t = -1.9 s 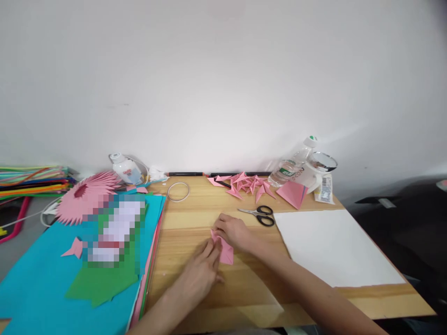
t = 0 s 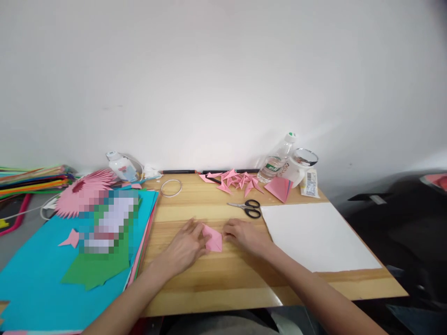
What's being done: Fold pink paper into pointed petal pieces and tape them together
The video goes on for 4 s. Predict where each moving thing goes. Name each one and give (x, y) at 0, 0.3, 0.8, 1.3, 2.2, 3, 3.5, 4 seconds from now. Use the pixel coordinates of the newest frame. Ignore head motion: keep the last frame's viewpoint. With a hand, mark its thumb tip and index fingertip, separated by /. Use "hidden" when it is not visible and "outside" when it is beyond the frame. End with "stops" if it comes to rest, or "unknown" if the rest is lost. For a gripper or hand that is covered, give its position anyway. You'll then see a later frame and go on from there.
pink folded paper piece: (213, 239) (212, 240) (206, 238) (196, 217) (199, 223) (197, 226) (199, 226) (194, 226)
left hand: (208, 249)/(208, 250) (205, 240)/(207, 240) (209, 237)/(204, 238) (198, 216)/(196, 219) (200, 220)/(198, 218) (198, 220)/(194, 218) (199, 222)/(196, 221) (196, 221)/(192, 214)
right hand: (226, 235)/(226, 239) (223, 244)/(225, 238) (217, 236)/(218, 229) (201, 216)/(201, 214) (200, 219)/(200, 219) (198, 223)/(199, 217) (199, 224)/(199, 224) (199, 223)/(201, 222)

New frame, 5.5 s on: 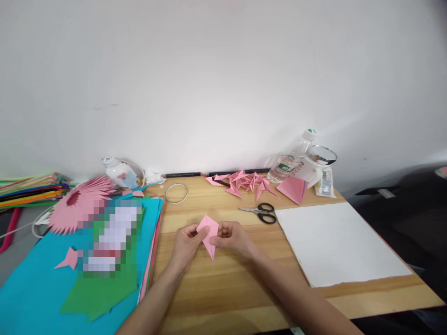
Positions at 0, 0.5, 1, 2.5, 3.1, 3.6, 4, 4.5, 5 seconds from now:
pink folded paper piece: (209, 234) (206, 230) (207, 230) (199, 228) (208, 233) stops
right hand: (210, 242)/(215, 239) (208, 244)/(213, 250) (207, 250)/(211, 256) (205, 250)/(213, 256) (207, 246)/(210, 255) (207, 246)/(212, 254) (207, 250)/(213, 255) (207, 244)/(210, 250) (207, 242)/(214, 249)

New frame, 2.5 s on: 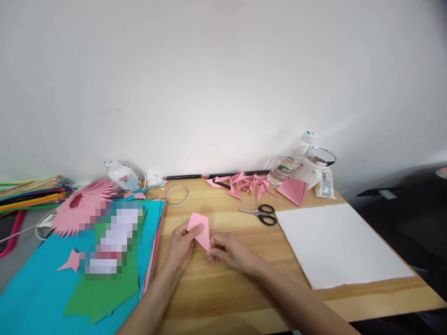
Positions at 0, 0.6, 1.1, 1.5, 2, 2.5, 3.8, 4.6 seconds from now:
pink folded paper piece: (200, 230) (209, 235) (209, 234) (210, 234) (209, 235) (208, 234) (208, 235) (200, 230)
left hand: (206, 229)/(202, 233) (215, 236)/(209, 242) (214, 233)/(208, 243) (214, 236)/(209, 242) (214, 235)/(210, 241) (213, 236)/(208, 240) (213, 236)/(209, 240) (205, 226)/(197, 235)

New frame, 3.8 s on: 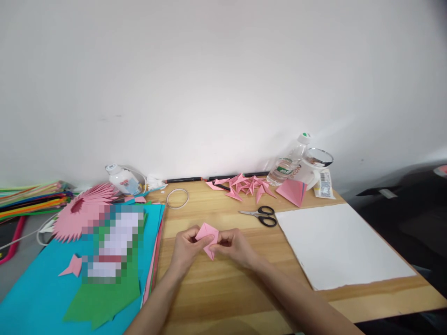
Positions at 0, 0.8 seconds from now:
pink folded paper piece: (208, 237) (200, 233)
left hand: (213, 238)/(209, 242) (205, 229)/(198, 238)

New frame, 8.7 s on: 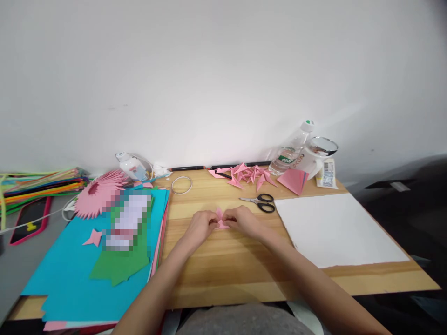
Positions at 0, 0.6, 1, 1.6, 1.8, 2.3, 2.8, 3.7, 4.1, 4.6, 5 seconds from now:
pink folded paper piece: (221, 220) (221, 221) (220, 220) (218, 220) (219, 221) (220, 220) (219, 220) (220, 221) (217, 221) (210, 211) (210, 206)
left hand: (218, 225)/(223, 229) (218, 225)/(221, 226) (217, 226)/(220, 225) (214, 225)/(220, 223) (214, 227)/(220, 224) (215, 227)/(220, 231) (214, 226)/(218, 228) (213, 228)/(215, 230) (211, 229)/(209, 223) (214, 216)/(211, 223) (214, 210)/(209, 219)
right hand: (227, 222)/(227, 228) (228, 221)/(224, 224) (228, 222)/(223, 227) (227, 222)/(223, 226) (227, 222)/(223, 226) (229, 223)/(222, 226) (230, 224)/(223, 224) (232, 225)/(234, 228) (225, 222)/(226, 222) (212, 218)/(215, 215) (212, 209)/(215, 211)

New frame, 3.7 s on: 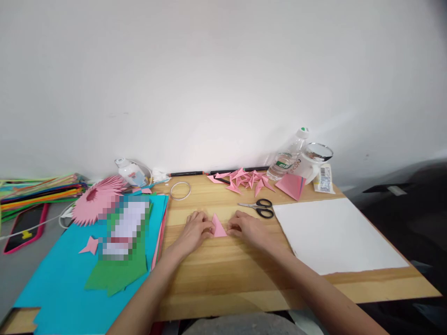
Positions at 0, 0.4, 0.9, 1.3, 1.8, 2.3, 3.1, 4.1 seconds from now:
pink folded paper piece: (219, 227) (216, 227) (209, 218) (209, 212) (208, 214) (208, 214) (210, 216) (206, 216)
left hand: (212, 235)/(214, 236) (210, 236)/(208, 229) (213, 223)/(210, 230) (212, 216)/(208, 225) (211, 218)/(207, 228) (211, 218)/(207, 228) (215, 220)/(212, 227) (211, 218)/(209, 219)
right hand: (231, 232)/(233, 234) (224, 229)/(225, 228) (211, 224)/(214, 221) (211, 215)/(214, 217) (211, 219)/(213, 216) (212, 218)/(215, 219) (210, 227)/(212, 221) (213, 222)/(214, 220)

